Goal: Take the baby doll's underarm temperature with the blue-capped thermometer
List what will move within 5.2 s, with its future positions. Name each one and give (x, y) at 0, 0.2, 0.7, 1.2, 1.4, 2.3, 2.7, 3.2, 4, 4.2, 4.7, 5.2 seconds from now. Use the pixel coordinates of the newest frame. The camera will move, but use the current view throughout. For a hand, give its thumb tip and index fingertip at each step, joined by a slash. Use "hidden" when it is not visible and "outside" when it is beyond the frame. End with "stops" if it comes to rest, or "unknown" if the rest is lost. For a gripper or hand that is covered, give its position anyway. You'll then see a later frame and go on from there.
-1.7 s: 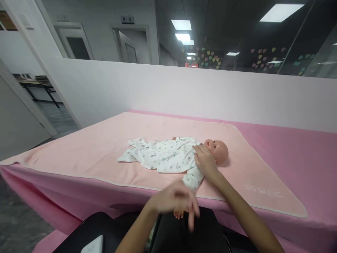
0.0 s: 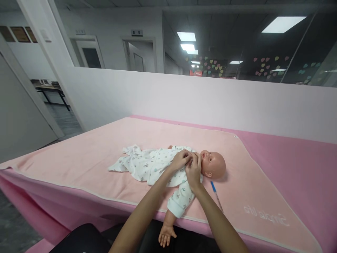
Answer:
white patterned baby onesie: (161, 166) (160, 165) (160, 165) (165, 168) (161, 166) (160, 167) (160, 167) (169, 167) stops
left hand: (190, 156)/(192, 158) (190, 156)/(191, 157) (189, 153)/(189, 155) (176, 157)/(177, 161) (178, 163)/(179, 163) (180, 163)/(180, 161) (179, 162)/(180, 161) (168, 166)/(169, 165) (165, 163)/(166, 164) stops
right hand: (192, 161)/(189, 152) (193, 160)/(189, 153) (194, 162)/(189, 155) (191, 164)/(184, 159) (185, 164)/(181, 163) stops

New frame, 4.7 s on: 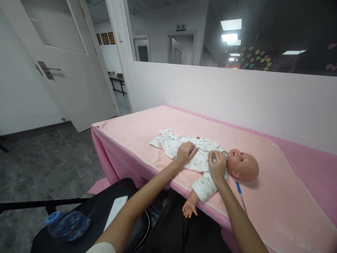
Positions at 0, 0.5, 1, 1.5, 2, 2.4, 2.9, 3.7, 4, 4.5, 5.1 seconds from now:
blue-capped thermometer: (242, 198) (242, 198) (242, 198) (242, 198) (242, 198) (242, 198) (242, 198) (243, 197) (248, 195) (224, 147) (222, 145)
left hand: (197, 148)/(194, 149) (195, 149)/(194, 150) (195, 148)/(195, 149) (198, 152)/(196, 150) (196, 150)/(197, 150) (196, 149)/(197, 149) (195, 148)/(196, 146) (218, 159)/(218, 154) (216, 143)/(213, 148) (220, 135)/(218, 134) (215, 138)/(216, 139)
right hand: (212, 154)/(210, 154) (212, 154)/(209, 154) (212, 154)/(210, 154) (212, 154)/(209, 154) (212, 154)/(210, 154) (212, 153)/(209, 154) (213, 153)/(210, 154) (246, 207)/(243, 205) (259, 208)/(253, 201) (234, 151)/(228, 147) (217, 142)/(219, 139)

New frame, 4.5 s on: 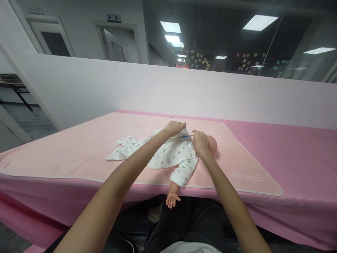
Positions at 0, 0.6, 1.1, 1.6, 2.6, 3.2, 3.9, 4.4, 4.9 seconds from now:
left hand: (183, 128)/(182, 128) (180, 131)/(181, 133) (166, 130)/(168, 128) (170, 142)/(171, 141) (181, 136)/(173, 138) stops
right hand: (197, 137)/(192, 136) (182, 135)/(184, 132) (187, 133)/(190, 135) (197, 138)/(193, 140) (215, 135)/(212, 137) (211, 134)/(205, 138) (214, 135)/(213, 137) (219, 133)/(213, 136) unknown

